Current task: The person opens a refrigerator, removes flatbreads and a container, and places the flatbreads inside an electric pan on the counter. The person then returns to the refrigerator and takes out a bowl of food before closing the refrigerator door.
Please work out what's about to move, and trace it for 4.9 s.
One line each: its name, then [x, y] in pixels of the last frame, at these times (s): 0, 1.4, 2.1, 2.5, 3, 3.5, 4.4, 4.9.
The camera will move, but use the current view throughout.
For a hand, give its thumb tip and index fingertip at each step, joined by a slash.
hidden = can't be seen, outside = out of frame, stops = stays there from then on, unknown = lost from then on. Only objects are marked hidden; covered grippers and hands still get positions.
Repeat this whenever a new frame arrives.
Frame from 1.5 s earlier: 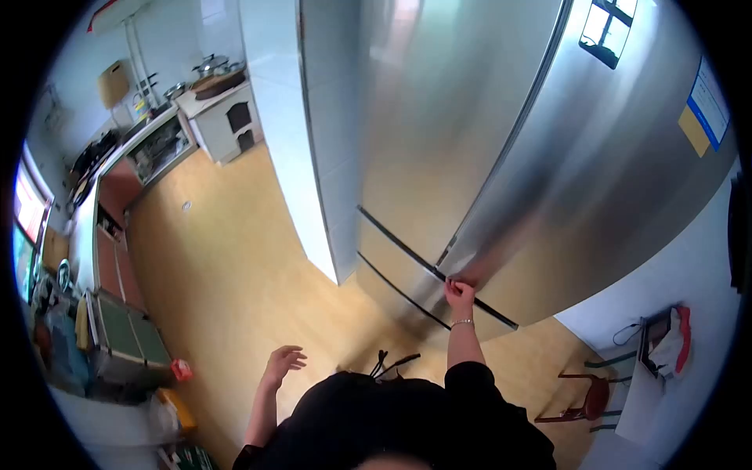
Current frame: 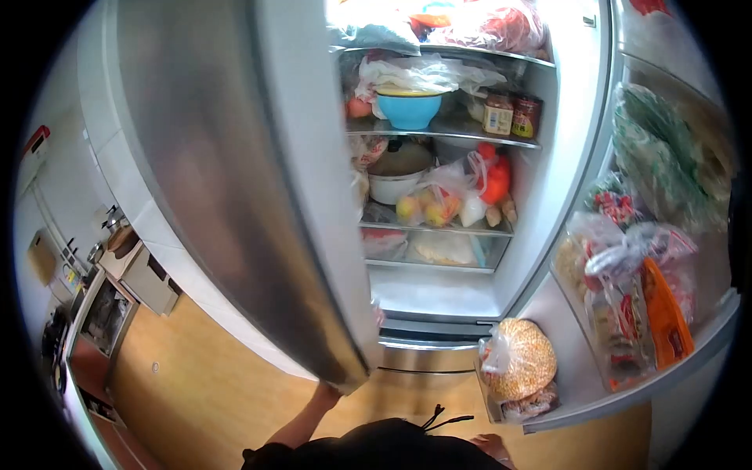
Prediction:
left-hinged steel refrigerator door: [247, 188] [183, 221] stops
left hand: [328, 371]/[341, 368] [327, 379]/[329, 380] [346, 163]/[335, 138] [335, 161]/[325, 141] [318, 182]/[313, 175] [337, 183]/[329, 174] [341, 183]/[335, 168] [338, 184]/[334, 170]
right hand: [489, 429]/[483, 431] [433, 103]/[450, 94] [357, 158]/[356, 135] [352, 154]/[350, 136] [375, 167]/[369, 160] [379, 185]/[370, 172] [364, 179]/[364, 167] [362, 177]/[359, 168]

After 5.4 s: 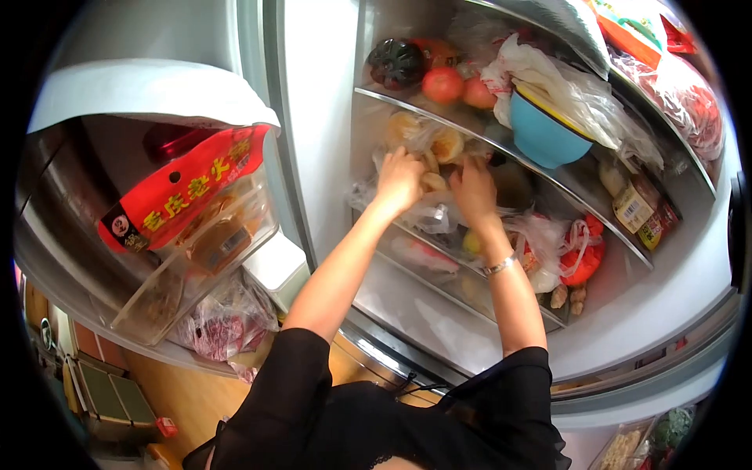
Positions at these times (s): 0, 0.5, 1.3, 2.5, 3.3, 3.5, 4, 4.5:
clear plastic bag of flatbreads: [429, 186] [411, 182] [411, 182] [411, 182] [411, 182] [411, 182] [424, 185] [417, 178]
round grill-marked flatbread: [430, 180] [395, 202] [418, 275] [544, 209] [546, 209] [552, 217] stops
left hand: [421, 187]/[423, 174] [377, 204]/[378, 194] [401, 268]/[414, 254] [550, 197]/[532, 173] [424, 245]/[460, 205] [429, 185]/[419, 138] [416, 157]/[416, 157] [422, 132]/[421, 115]
right hand: [456, 173]/[461, 161] [440, 141]/[456, 124] [456, 267]/[468, 241] [572, 202]/[573, 203] [555, 219]/[566, 207] [454, 251]/[447, 215] [470, 165]/[461, 171] [448, 120]/[451, 111]

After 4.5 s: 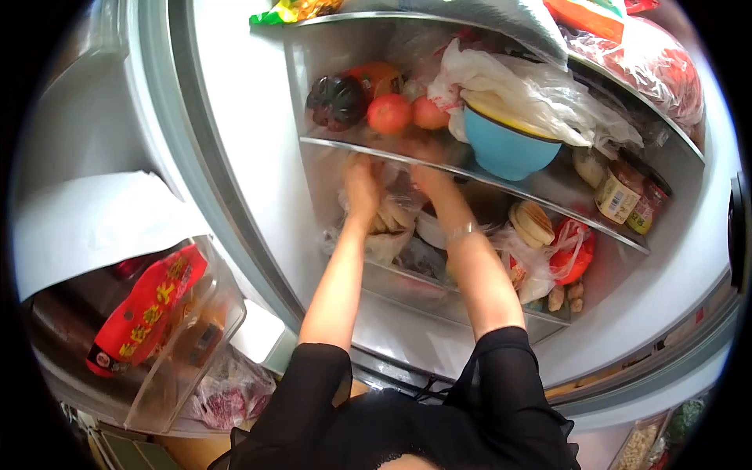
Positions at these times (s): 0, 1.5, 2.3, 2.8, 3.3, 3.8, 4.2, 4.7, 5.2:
round grill-marked flatbread: [532, 222] [532, 222] [535, 225] [541, 231] [477, 285] [317, 454] outside [347, 428] [345, 394]
left hand: [379, 166]/[374, 148] [415, 186]/[409, 177] [542, 218]/[516, 208] [540, 230]/[509, 205] [459, 294]/[464, 271] [290, 469]/[306, 436] outside/[263, 461] [329, 437]/[337, 406] [332, 408]/[334, 378]
right hand: [402, 148]/[405, 136] [585, 266]/[586, 256] [545, 235]/[557, 238] [552, 246]/[567, 241] [534, 270]/[544, 253] [433, 395]/[441, 366] [536, 302]/[539, 278] [503, 218]/[498, 207] [475, 104]/[467, 101]

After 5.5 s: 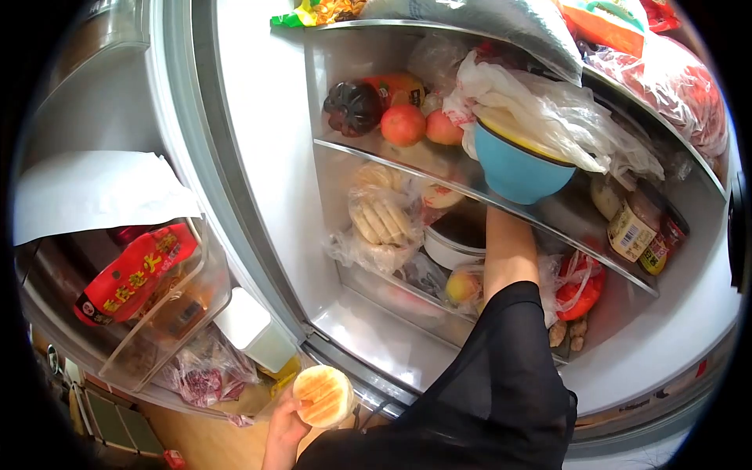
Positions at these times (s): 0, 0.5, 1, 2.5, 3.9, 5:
round grill-marked flatbread: [322, 396] [329, 393] [334, 398] [321, 408] [340, 412] [366, 364]
left hand: [306, 405]/[314, 377] [312, 402]/[318, 376] [312, 403]/[324, 379] [298, 409]/[317, 391] [317, 413]/[336, 392] [345, 370]/[363, 345]
right hand: [492, 109]/[487, 107] [491, 111]/[488, 110] [481, 152]/[498, 140] [563, 170]/[579, 152] [554, 143]/[579, 151] [567, 146]/[573, 134]

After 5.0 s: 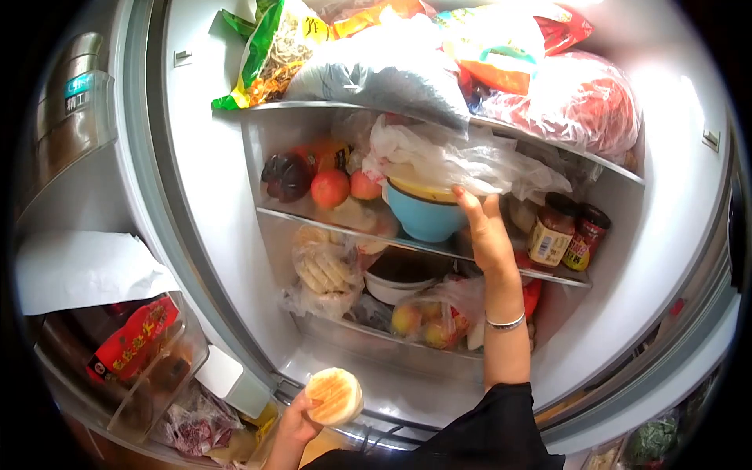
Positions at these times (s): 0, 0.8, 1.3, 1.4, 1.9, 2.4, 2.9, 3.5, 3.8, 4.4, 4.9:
round grill-marked flatbread: [333, 396] [354, 251] [377, 174] [378, 175] [339, 224] [256, 446] hidden hidden hidden hidden hidden
blue bowl with yellow lid: [428, 208] [431, 203] [435, 207] [435, 208] [424, 240] [337, 417] hidden hidden hidden hidden hidden
left hand: [316, 404]/[327, 381] [336, 275]/[339, 239] [369, 185]/[370, 169] [371, 185]/[373, 170] [313, 249]/[338, 207] outside/[241, 423] unknown
right hand: [461, 191]/[474, 173] [469, 185]/[465, 179] [466, 176]/[454, 169] [465, 179]/[455, 174] [460, 231]/[455, 211] outside/[396, 389] unknown

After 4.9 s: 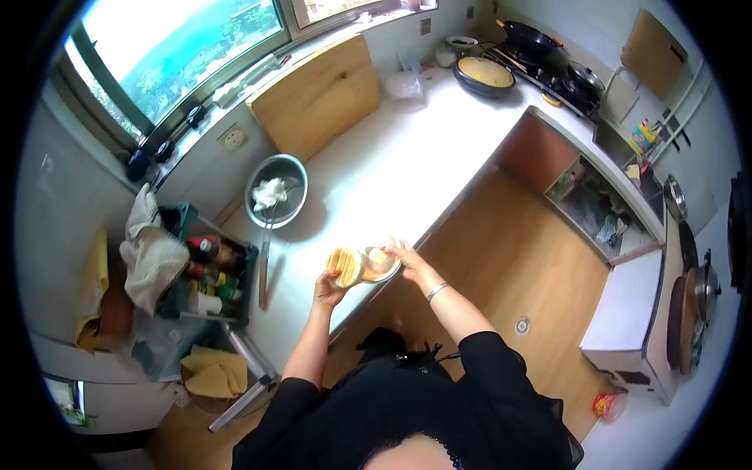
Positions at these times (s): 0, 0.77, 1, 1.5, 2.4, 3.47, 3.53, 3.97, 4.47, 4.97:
round grill-marked flatbread: [343, 267] [340, 166] [366, 131] [474, 76] hidden hidden hidden hidden hidden hidden
blue bowl with yellow lid: [376, 258] [388, 173] [388, 173] [388, 173] [388, 173] hidden hidden hidden hidden hidden
yellow and black electric pan lid: [485, 73] [485, 73] [485, 73] [490, 43] [490, 48] hidden hidden hidden hidden hidden
left hand: [335, 274]/[343, 255] [337, 173]/[334, 167] [365, 132]/[359, 131] [473, 75]/[459, 74] [468, 77]/[457, 71] [412, 469]/[412, 463] outside outside outside outside
right hand: [384, 249]/[389, 238] [445, 114]/[453, 105] [472, 89]/[474, 77] [490, 44]/[489, 45] [488, 52]/[486, 53] [316, 261]/[297, 249] [279, 305]/[261, 297] outside outside unknown

